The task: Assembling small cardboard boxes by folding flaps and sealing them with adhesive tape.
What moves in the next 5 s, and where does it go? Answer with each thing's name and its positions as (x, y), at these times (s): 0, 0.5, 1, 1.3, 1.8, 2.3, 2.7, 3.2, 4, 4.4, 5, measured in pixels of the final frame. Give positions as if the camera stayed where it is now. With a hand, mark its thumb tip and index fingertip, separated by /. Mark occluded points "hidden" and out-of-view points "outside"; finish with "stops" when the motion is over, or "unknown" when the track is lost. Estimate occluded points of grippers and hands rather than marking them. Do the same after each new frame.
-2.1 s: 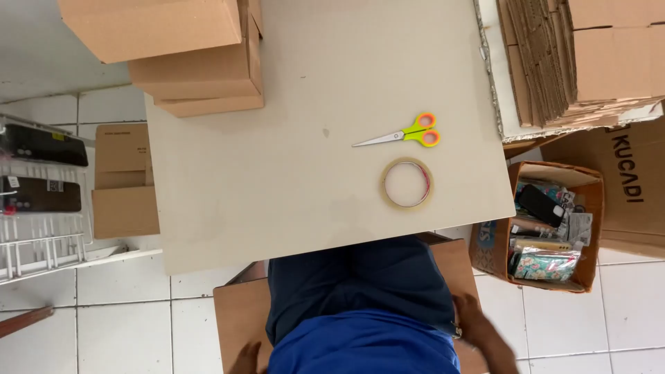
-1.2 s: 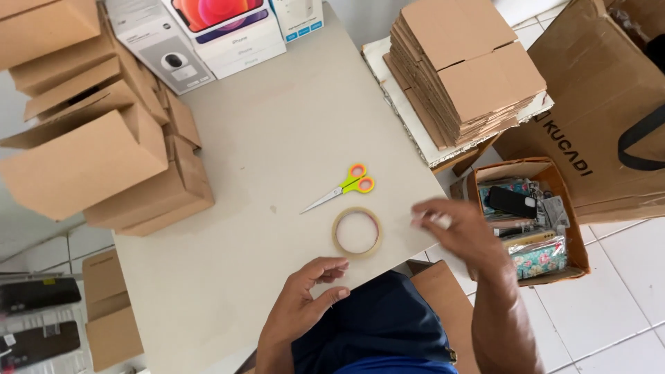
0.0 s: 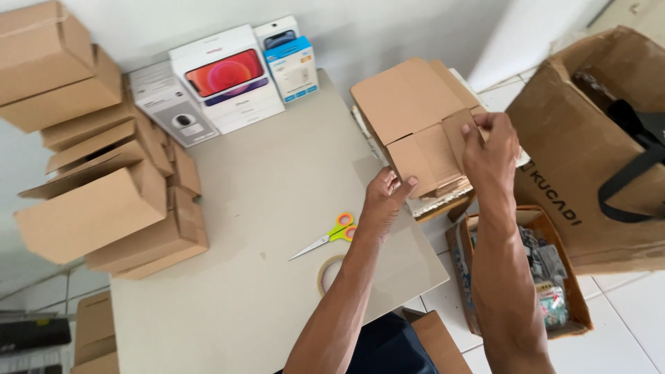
small brown cardboard box: (414, 123) (293, 193) (250, 279) (275, 289) (270, 286) (271, 318) (259, 314) (251, 317) (237, 322) (245, 319) (252, 314)
roll of clear tape: (335, 274) (335, 274) (337, 283) (342, 266) (350, 237) stops
yellow and orange scissors: (329, 237) (329, 237) (329, 237) (336, 225) (341, 212) stops
left hand: (419, 178)/(407, 160) (271, 241)/(279, 240) (219, 315)/(231, 292) (229, 313)/(244, 295) (235, 312)/(247, 303) (228, 307)/(245, 299) (221, 282)/(240, 281) (216, 285)/(232, 293) (200, 320)/(237, 292) (225, 299)/(243, 289) (226, 284)/(244, 290)
right hand: (465, 129)/(478, 124) (333, 264)/(337, 246) (314, 313)/(323, 266) (328, 269)/(316, 238) (308, 269)/(311, 250) (308, 288)/(307, 255) (286, 288)/(289, 256) (290, 298)/(278, 280) (297, 262)/(282, 245) (296, 252)/(282, 253) (281, 343)/(278, 276)

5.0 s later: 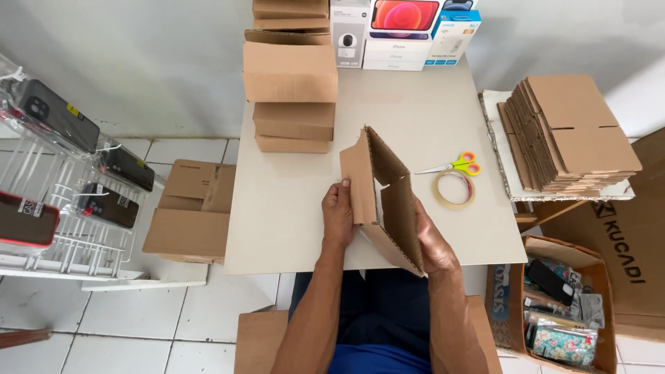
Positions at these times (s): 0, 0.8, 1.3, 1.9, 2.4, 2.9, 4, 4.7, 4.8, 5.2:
small brown cardboard box: (380, 199) (392, 199) (394, 200) (413, 187) (406, 180) (392, 170) (399, 202) (384, 204) stops
left hand: (345, 178)/(353, 190) (345, 171)/(352, 188) (367, 184)/(372, 177) (388, 203)/(390, 181) (341, 168)/(368, 150) (356, 194)/(365, 170) (392, 177)/(382, 179) (312, 164)/(327, 170) (308, 170)/(325, 175) (305, 177)/(324, 183)
right hand: (419, 219)/(402, 184) (434, 214)/(436, 193) (432, 217)/(436, 196) (444, 214)/(465, 198) (445, 208)/(451, 187) (445, 205)/(449, 194) (398, 232)/(387, 234) (396, 256)/(401, 235) (413, 226)/(402, 227) (419, 212)/(458, 182)

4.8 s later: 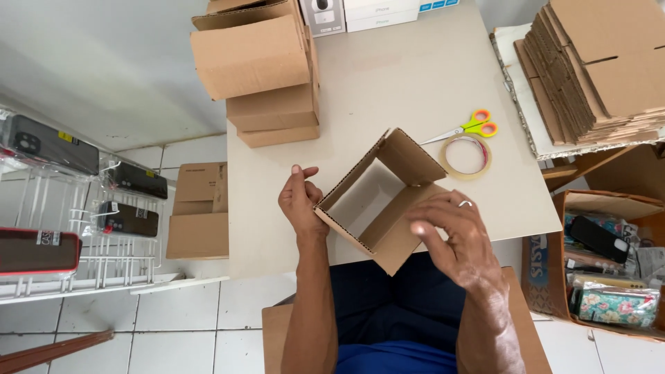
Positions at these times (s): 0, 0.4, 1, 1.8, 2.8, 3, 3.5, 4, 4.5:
small brown cardboard box: (380, 199) (382, 201) (382, 214) (377, 223) (388, 226) (384, 246) (399, 277) (401, 263) (367, 283)
left hand: (294, 168)/(314, 170) (292, 177)/(314, 179) (307, 177)/(326, 182) (372, 207)/(355, 167) (374, 258)/(327, 177) (378, 279)/(344, 187) (333, 309)/(357, 200) (332, 240)/(344, 176) (378, 262)/(359, 222)
right hand: (409, 225)/(400, 224) (419, 202)/(464, 161) (424, 208)/(428, 178) (412, 201)/(404, 187) (434, 290)/(432, 159) (415, 316)/(402, 194) (461, 228)/(424, 183) (447, 207)/(437, 167) (401, 318)/(392, 214)

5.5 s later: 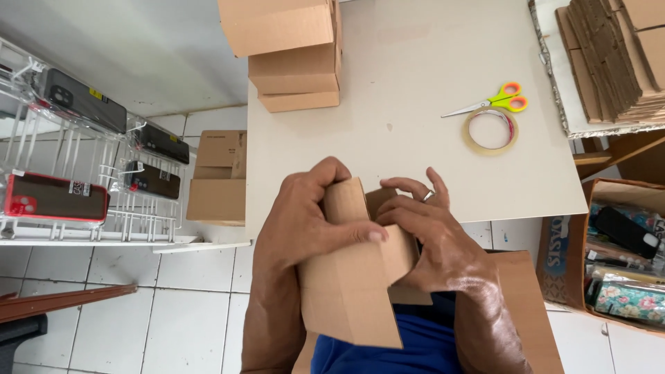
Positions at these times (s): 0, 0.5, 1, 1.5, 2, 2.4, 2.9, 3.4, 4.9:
small brown cardboard box: (359, 265) (393, 216) (407, 191) (402, 199) (389, 206) (392, 209) (392, 205) (395, 205) (402, 173)
left hand: (382, 238)/(349, 198) (296, 135)/(352, 146) (324, 207)/(338, 149) (367, 230)/(345, 156) (357, 203)/(345, 164) (359, 205)/(347, 169) (364, 194)/(335, 153) (371, 190)/(347, 155) (336, 178)/(352, 157)
right hand: (376, 276)/(378, 232) (415, 202)/(411, 176) (430, 175)/(426, 161) (406, 196)/(440, 139) (436, 194)/(435, 136) (430, 197)/(429, 140) (417, 189)/(421, 156) (437, 169)/(429, 164) (424, 182)/(446, 142)

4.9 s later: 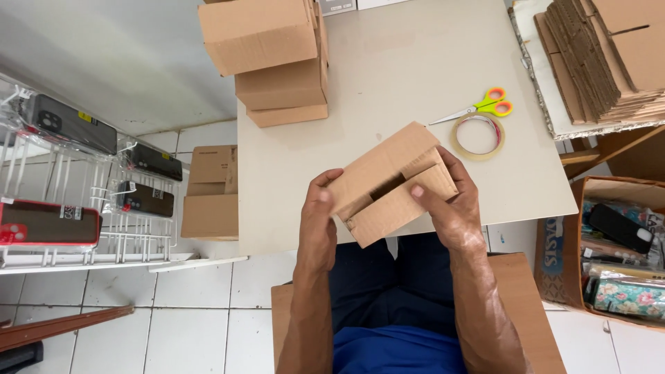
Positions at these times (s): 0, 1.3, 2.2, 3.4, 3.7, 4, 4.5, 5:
small brown cardboard box: (391, 184) (389, 195) (373, 196) (393, 168) (377, 160) (377, 163) (376, 169) (377, 173)
left hand: (325, 192)/(340, 170) (348, 196)/(329, 153) (357, 200)/(349, 157) (377, 174)/(358, 149) (360, 164)/(351, 144) (359, 169)/(348, 149) (358, 174)/(346, 154) (357, 179)/(357, 170)
right hand: (413, 192)/(433, 151) (432, 204)/(438, 162) (380, 217)/(389, 175) (397, 178)/(410, 150) (372, 189)/(409, 151) (371, 188)/(406, 151) (374, 192)/(404, 153) (377, 196)/(400, 157)

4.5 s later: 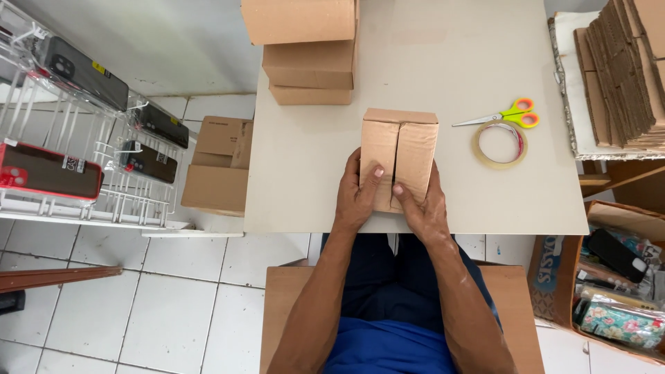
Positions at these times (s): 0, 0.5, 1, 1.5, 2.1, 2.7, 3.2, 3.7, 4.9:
left hand: (380, 164)/(369, 142) (377, 168)/(376, 160) (375, 165)/(376, 162) (374, 165)/(376, 163) (375, 173)/(374, 153) (368, 159)/(365, 138) (364, 166)/(369, 178) (365, 166)/(371, 174) (365, 165)/(371, 170)
right hand: (392, 184)/(427, 149) (394, 189)/(422, 152) (392, 188)/(421, 152) (394, 187)/(423, 152) (392, 192)/(425, 155) (399, 184)/(426, 154) (410, 181)/(429, 152) stops

